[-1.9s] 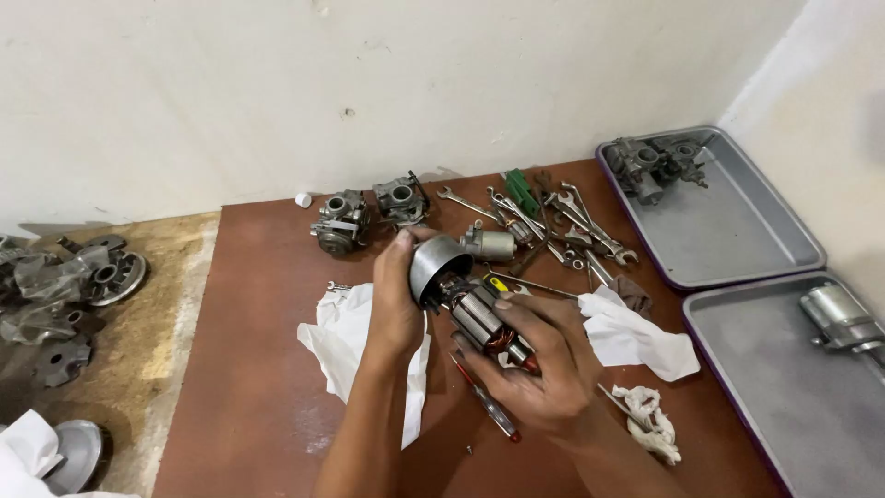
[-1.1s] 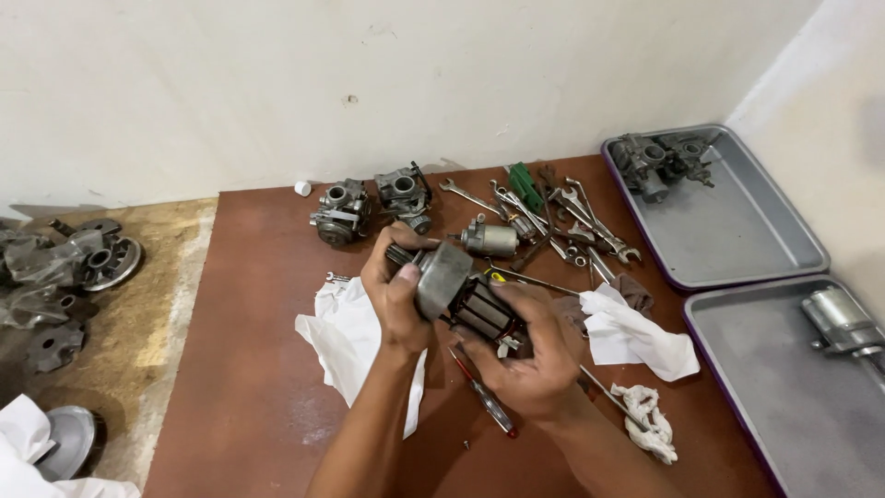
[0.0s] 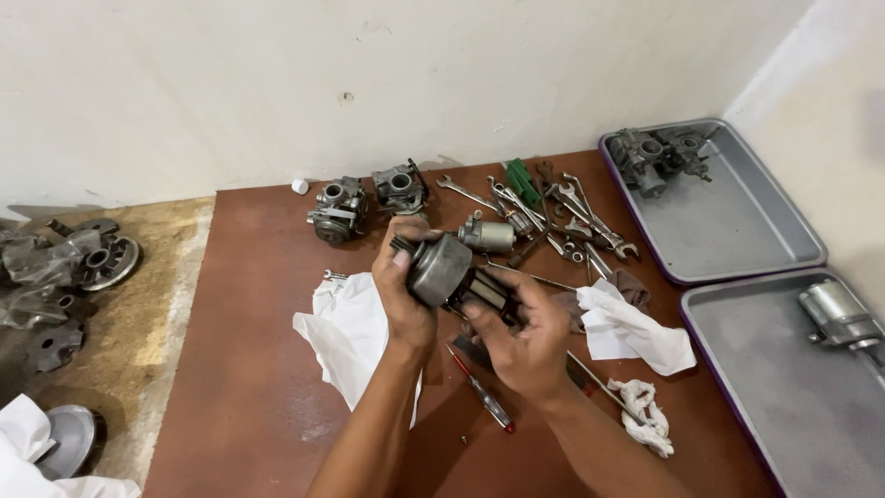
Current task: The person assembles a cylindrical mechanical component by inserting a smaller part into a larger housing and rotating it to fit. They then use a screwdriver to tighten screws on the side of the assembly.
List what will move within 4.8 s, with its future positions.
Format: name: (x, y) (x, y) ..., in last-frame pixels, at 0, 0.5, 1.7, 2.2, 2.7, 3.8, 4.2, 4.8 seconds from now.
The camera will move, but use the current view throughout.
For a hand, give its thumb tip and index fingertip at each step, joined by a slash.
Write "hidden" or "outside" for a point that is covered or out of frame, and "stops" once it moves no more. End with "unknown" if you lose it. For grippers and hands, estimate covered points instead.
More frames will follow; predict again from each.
silver motor end cap: (440, 270) (450, 248) (463, 250) (468, 250) (460, 245) (452, 248) (464, 268) (440, 280)
motor armature with shaft: (487, 293) (492, 268) (499, 274) (505, 275) (500, 265) (496, 262) (507, 275) (483, 316)
left hand: (405, 254)/(440, 238) (400, 207)/(450, 210) (437, 207)/(470, 237) (437, 208)/(468, 238) (440, 208)/(456, 236) (437, 230)/(442, 228) (508, 299)/(476, 232) (428, 256)/(433, 260)
right hand: (463, 299)/(479, 270) (499, 265)/(489, 249) (476, 276)/(486, 249) (483, 273)/(487, 258) (488, 285)/(510, 246) (481, 278)/(502, 245) (505, 265)/(481, 249) (505, 326)/(478, 331)

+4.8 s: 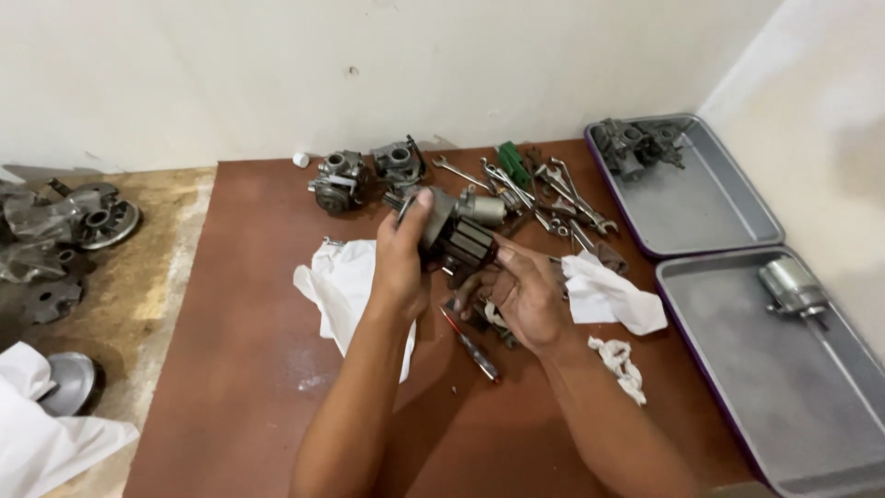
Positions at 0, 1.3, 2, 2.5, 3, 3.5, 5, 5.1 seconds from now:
silver motor end cap: (433, 221) (308, 304) (314, 297) (330, 301) (324, 294) (354, 293) (364, 291) (364, 290)
motor armature with shaft: (470, 243) (333, 292) (344, 295) (364, 308) (358, 294) (386, 301) (397, 299) (397, 296)
dark cylindrical motor housing: hidden (446, 259) (432, 244) (427, 242) (427, 299) (419, 308) (431, 313) (435, 308)
left hand: (424, 195)/(427, 207) (275, 274)/(321, 288) (283, 265)/(324, 288) (307, 267)/(333, 289) (298, 267)/(327, 283) (334, 267)/(353, 283) (346, 267)/(364, 280) (341, 267)/(360, 280)
right hand: (489, 239)/(467, 242) (516, 271)/(509, 264) (429, 267)/(455, 230) (426, 259)/(448, 225) (441, 321)/(447, 272) (429, 329)/(436, 281) (439, 335)/(449, 286) (447, 331)/(457, 282)

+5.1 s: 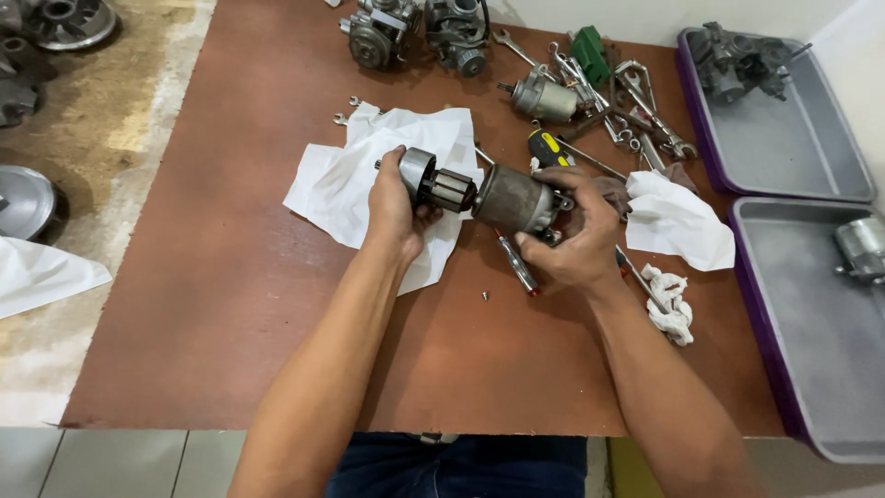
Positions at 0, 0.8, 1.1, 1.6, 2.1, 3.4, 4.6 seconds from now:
silver motor end cap: (416, 176) (389, 164) (390, 165) (394, 160) (399, 163) (390, 147) (447, 165)
motor armature with shaft: (452, 191) (426, 175) (427, 174) (433, 173) (438, 174) (436, 157) (476, 177)
dark cylindrical motor housing: (514, 202) (589, 246) (607, 262) (539, 201) (526, 207) (531, 205) (513, 193)
left hand: (399, 142)/(412, 165) (371, 124)/(394, 154) (374, 124)/(397, 155) (376, 121)/(398, 152) (381, 124)/(405, 153) (359, 120)/(392, 127) (432, 142)/(445, 137)
right hand: (516, 233)/(540, 180) (633, 244)/(566, 211) (656, 254)/(568, 230) (568, 198)/(549, 185) (568, 190)/(539, 195) (581, 220)/(534, 173) (535, 195)/(522, 173)

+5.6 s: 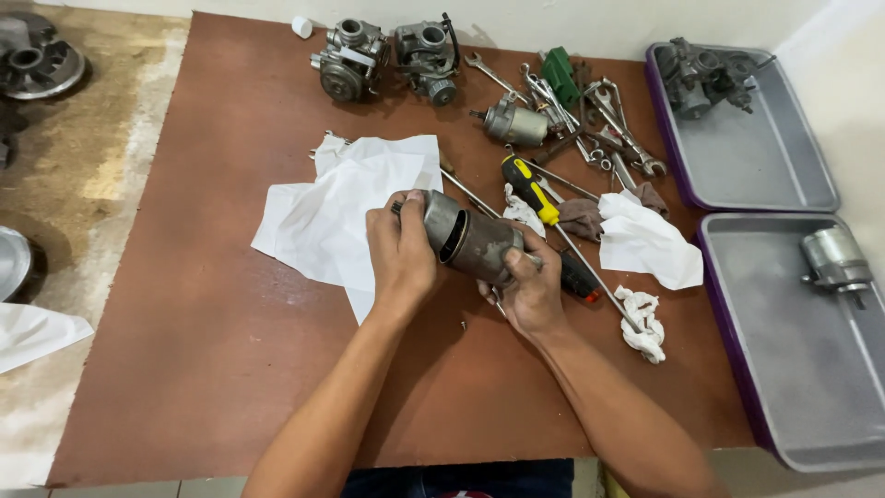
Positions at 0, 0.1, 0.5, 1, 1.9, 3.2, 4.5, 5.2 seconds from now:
silver motor end cap: (437, 220) (437, 219) (429, 221) (454, 200) (477, 207) (472, 225) (471, 232) (486, 250)
motor armature with shaft: (454, 237) (454, 235) (445, 236) (433, 178) (456, 175) (474, 187) (469, 193) (495, 227)
dark cylindrical motor housing: (484, 248) (484, 247) (477, 246) (496, 242) (506, 254) (477, 269) (478, 272) (484, 290)
left hand: (415, 193)/(435, 211) (415, 195)/(433, 214) (412, 194)/(438, 217) (355, 160)/(423, 151) (545, 290)/(444, 168) (515, 286)/(414, 190) (518, 287)/(446, 192) (513, 281)/(440, 191)
right hand: (511, 248)/(494, 220) (509, 246)/(494, 220) (499, 243)/(487, 221) (538, 224)/(487, 236) (545, 233)/(487, 266) (505, 265)/(507, 303) (502, 262)/(503, 248) (510, 276)/(516, 251)

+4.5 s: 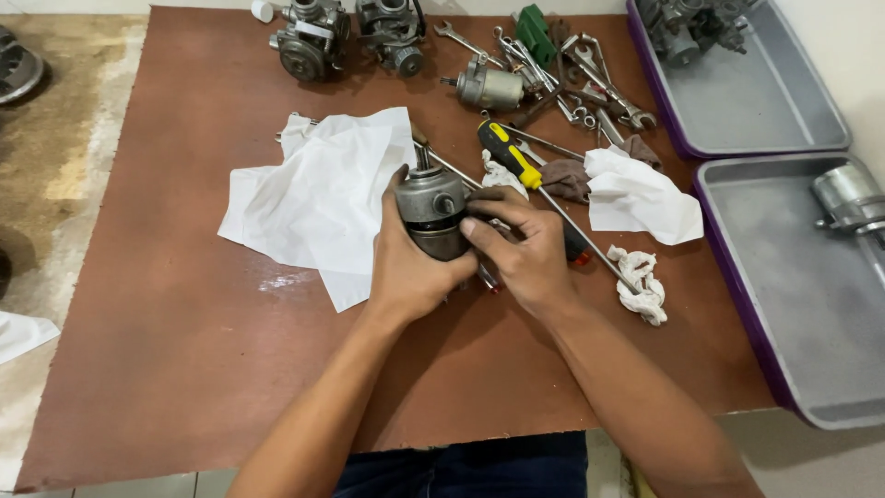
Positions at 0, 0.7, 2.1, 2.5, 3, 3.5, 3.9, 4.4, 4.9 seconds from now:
silver motor end cap: (430, 198) (445, 214) (452, 221) (456, 220) (446, 213) (430, 164) (447, 171) (448, 151) (459, 148)
motor armature with shaft: (423, 158) (452, 190) (457, 180) (464, 183) (453, 167) (430, 224) (441, 226) stops
dark cylindrical motor housing: (441, 239) (445, 256) (457, 262) (461, 263) (443, 260) (425, 261) (434, 263) stops
left hand: (483, 250)/(404, 161) (479, 246)/(384, 154) (496, 285)/(405, 171) (494, 286)/(418, 172) (478, 294)/(424, 168) (450, 295)/(409, 144) (449, 305)/(421, 156) (449, 315)/(422, 156) (460, 314)/(427, 159)
right hand: (463, 226)/(464, 212) (473, 240)/(478, 214) (468, 225)/(448, 175) (465, 228)/(454, 194) (449, 197)/(455, 195) (431, 172)/(427, 133) (439, 186)/(441, 143) (473, 120)/(438, 134) (490, 110)/(457, 128)

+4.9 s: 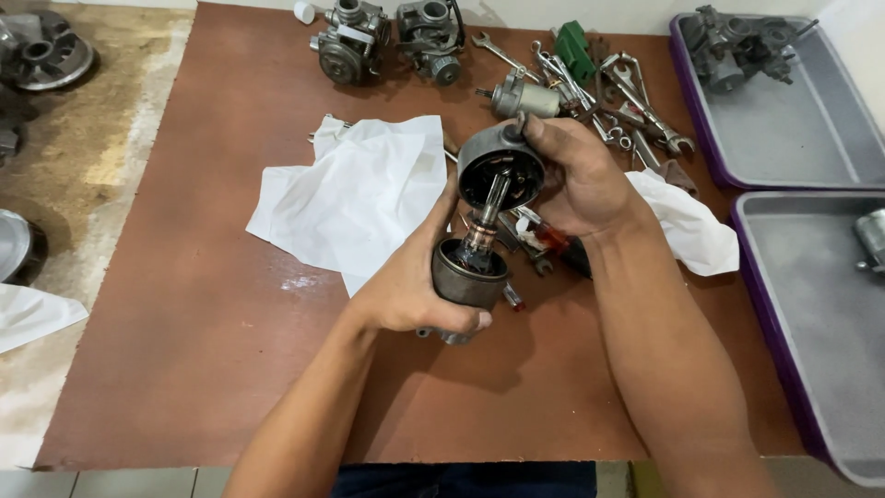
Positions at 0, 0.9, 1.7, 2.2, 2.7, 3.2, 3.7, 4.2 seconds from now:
silver motor end cap: (499, 163) (485, 188) (473, 231) (477, 239) (469, 226) (447, 200) stops
motor armature with shaft: (480, 237) (475, 237) (490, 186) (497, 196) (487, 199) (454, 174) stops
dark cylindrical motor housing: (469, 281) (464, 279) (460, 278) (463, 283) (454, 263) (440, 240) stops
left hand: (491, 330)/(466, 172) (483, 325)/(460, 178) (481, 325)/(448, 164) (480, 322)/(444, 155) (487, 271)/(411, 138) (484, 247)/(383, 138) (478, 251)/(386, 138) (461, 271)/(465, 190)
right hand: (534, 127)/(498, 143) (509, 194)/(478, 159) (490, 271)/(453, 165) (490, 290)/(456, 207) (497, 303)/(446, 177) (442, 234)/(440, 167) stops

